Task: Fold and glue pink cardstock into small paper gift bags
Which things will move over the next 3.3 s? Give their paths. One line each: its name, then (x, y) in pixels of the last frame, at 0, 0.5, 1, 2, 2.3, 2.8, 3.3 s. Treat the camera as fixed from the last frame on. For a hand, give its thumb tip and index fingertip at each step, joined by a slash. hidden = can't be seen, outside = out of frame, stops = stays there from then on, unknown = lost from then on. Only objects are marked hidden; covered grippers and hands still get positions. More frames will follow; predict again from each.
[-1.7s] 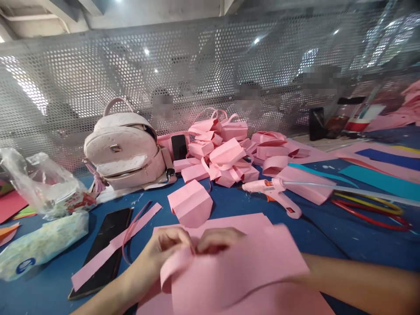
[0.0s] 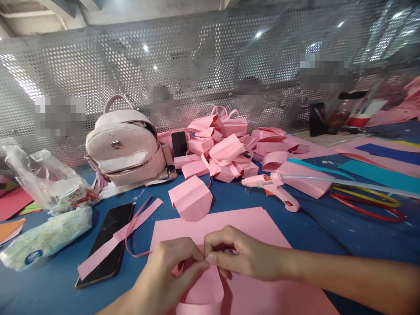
long pink cardstock panel: (202, 289) (201, 285) (204, 285) (212, 284) (212, 283) (214, 294) (215, 306)
narrow pink paper strip: (199, 307) (198, 300) (201, 302) (236, 280) (240, 279) (226, 269) (179, 244)
left hand: (206, 260)/(202, 274) (204, 247)/(201, 259) (207, 249)/(199, 264) (206, 247)/(196, 260) (205, 246)/(190, 259) (203, 249)/(194, 260) (204, 254)/(197, 268)
right hand: (207, 262)/(215, 269) (202, 250)/(217, 255) (201, 247)/(218, 254) (207, 246)/(224, 247) (209, 239)/(223, 242) (201, 240)/(212, 242) (151, 185)/(159, 192)

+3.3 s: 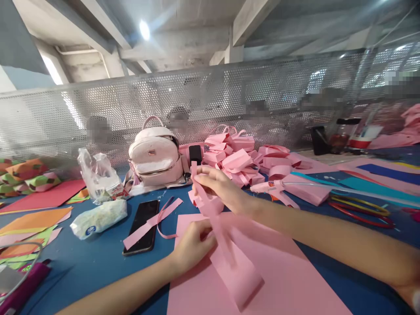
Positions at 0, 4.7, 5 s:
long pink cardstock panel: (233, 267) (181, 185) (181, 185)
left hand: (223, 233)/(218, 243) (234, 306)/(267, 313) (236, 306)/(268, 312)
right hand: (193, 176)/(197, 182) (165, 210)/(166, 210) (171, 213)/(166, 216)

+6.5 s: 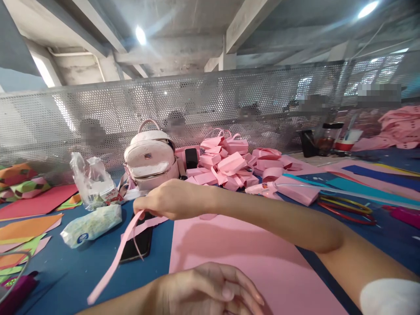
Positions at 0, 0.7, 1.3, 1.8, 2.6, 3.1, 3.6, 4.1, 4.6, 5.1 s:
small folded pink paper bag: (208, 193) (208, 193) (208, 193) (208, 193) (211, 189) (208, 205) (218, 214) (213, 220) (219, 218) (216, 216)
narrow pink paper strip: (207, 217) (209, 224) (215, 223) (212, 224) (221, 220) (224, 211) (204, 185) (246, 221) stops
curled thin pink paper strip: (119, 251) (206, 233) (205, 218) (210, 234) (214, 212) (227, 202) (193, 181) (208, 201) (195, 195) (209, 205)
left hand: (233, 303)/(262, 303) (216, 234)/(212, 222) (202, 215)/(203, 221) (188, 206)/(201, 194) (196, 183)/(197, 185) (199, 190)/(200, 200) (204, 200)/(213, 200) (201, 199)/(199, 192) (194, 194)/(194, 195) (198, 199)/(200, 203)
right hand: (153, 207)/(142, 215) (221, 224)/(221, 229) (226, 221)/(220, 223) (229, 221)/(215, 220) (230, 213)/(220, 211) (234, 198)/(225, 204) (214, 189)/(213, 198) unknown

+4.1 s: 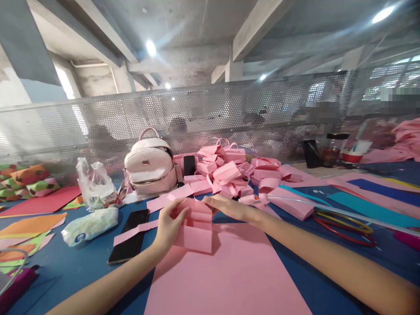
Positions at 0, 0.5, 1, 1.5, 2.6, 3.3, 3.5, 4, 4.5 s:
small folded pink paper bag: (196, 227) (200, 225) (199, 223) (200, 226) (198, 226) (200, 221) stops
curled thin pink paper strip: (196, 208) (183, 202) (196, 213) (196, 211) (196, 211) stops
left hand: (189, 206)/(188, 199) (180, 201)/(182, 202) (184, 206)/(188, 210) (188, 211)/(187, 219) (186, 209)/(187, 216) (185, 209)/(184, 211) (184, 207)/(185, 209) (185, 207)/(188, 210) (188, 211)/(187, 212)

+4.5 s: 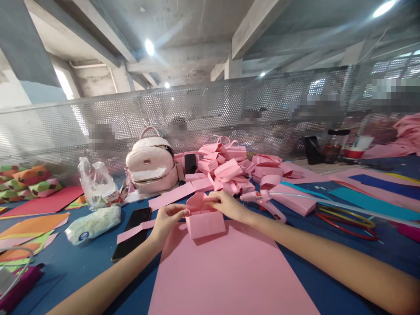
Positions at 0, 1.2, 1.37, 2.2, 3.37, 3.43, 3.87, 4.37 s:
small folded pink paper bag: (205, 219) (200, 224) (195, 218) hidden (193, 216) (193, 216) (195, 217) (196, 217)
curled thin pink paper strip: (200, 206) (198, 205) (195, 205) (198, 194) (194, 204) stops
left hand: (191, 209)/(189, 210) (183, 206)/(184, 207) (179, 200)/(180, 198) unknown
right hand: (205, 202)/(204, 207) (202, 208)/(213, 214) (203, 208)/(213, 213) (206, 199)/(203, 200) (205, 205)/(205, 198) stops

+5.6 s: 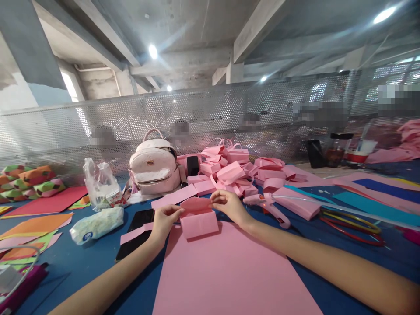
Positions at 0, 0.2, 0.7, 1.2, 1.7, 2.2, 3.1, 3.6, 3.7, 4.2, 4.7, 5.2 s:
small folded pink paper bag: (199, 220) (199, 219) (198, 220) (200, 222) (197, 215) (221, 248) stops
curled thin pink paper strip: (198, 206) (197, 205) (197, 201) (198, 202) (196, 200) (200, 194) (202, 224) (193, 237) (196, 230) (213, 249) (207, 241) (206, 238)
right hand: (208, 205)/(211, 201) (208, 206)/(211, 200) (207, 207)/(211, 201) (209, 209)/(210, 203) (208, 200)/(212, 197) (214, 192)/(212, 192) (207, 232)/(211, 245) (251, 219)/(255, 232) (269, 220)/(280, 236) (214, 244)/(212, 245) (207, 233)/(206, 236) (208, 233)/(203, 234)

